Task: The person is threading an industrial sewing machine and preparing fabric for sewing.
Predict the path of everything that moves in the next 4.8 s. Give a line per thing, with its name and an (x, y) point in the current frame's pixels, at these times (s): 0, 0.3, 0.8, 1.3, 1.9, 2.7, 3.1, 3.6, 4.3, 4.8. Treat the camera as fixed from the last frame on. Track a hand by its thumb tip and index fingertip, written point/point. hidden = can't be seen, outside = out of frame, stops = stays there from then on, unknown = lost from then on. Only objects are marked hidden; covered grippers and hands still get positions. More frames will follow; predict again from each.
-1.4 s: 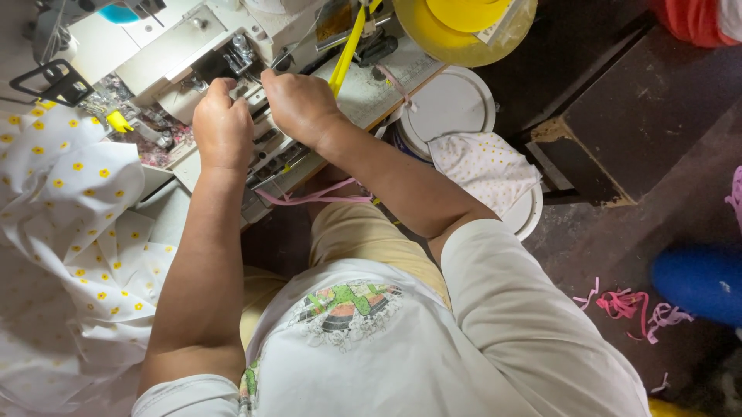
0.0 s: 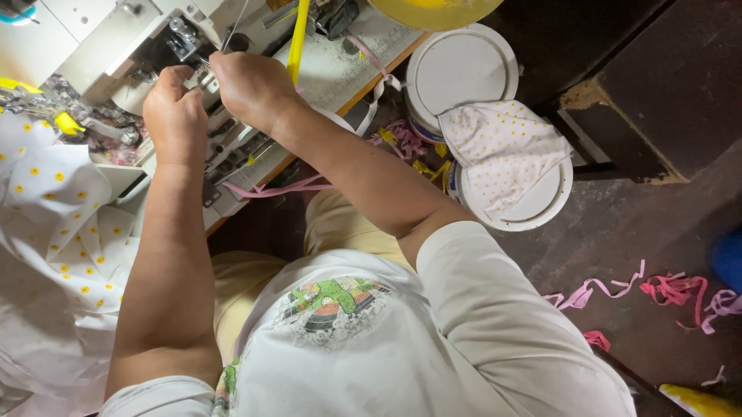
metal tweezers: (231, 32) (231, 32) (225, 50) (357, 115) (358, 38) hidden hidden hidden hidden hidden
hinged sewing machine cover with binder attachment: (240, 160) (240, 160) (240, 160) (240, 160) (240, 160) (240, 160) (199, 133) (219, 122) (228, 126) (228, 126)
left hand: (192, 98)/(190, 72) (192, 97)/(190, 73) (194, 92)/(195, 77) (189, 92)/(198, 72) (194, 96)/(176, 68) (178, 218)/(185, 219) (177, 190)/(185, 178) (178, 188)/(187, 184) (158, 212)/(169, 210) (160, 211)/(171, 203)
right hand: (233, 78)/(230, 84) (224, 77)/(223, 79) (242, 82)/(243, 88) (361, 129)/(357, 104) (383, 50)/(362, 36) (277, 147)/(274, 142) (213, 211)/(211, 205) (256, 184)/(259, 188) (228, 73)/(239, 87) (216, 50)/(231, 68)

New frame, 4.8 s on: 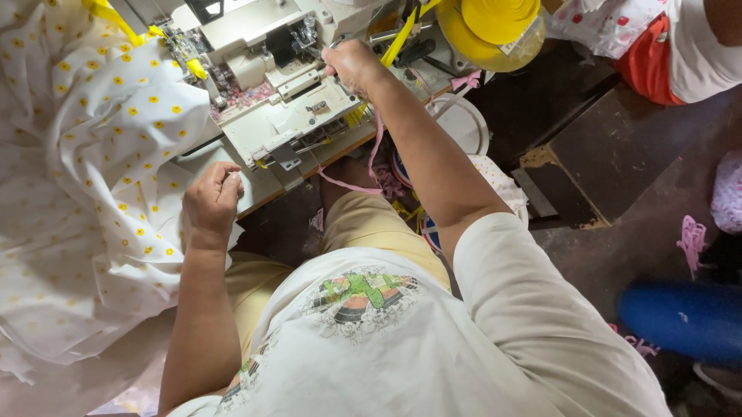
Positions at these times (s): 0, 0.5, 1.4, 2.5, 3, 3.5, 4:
metal tweezers: hidden (333, 46) (333, 51) hidden (324, 69) stops
right hand: (326, 54)/(326, 72) (325, 55)/(330, 59) (322, 61)/(316, 76) (319, 64)/(316, 74) stops

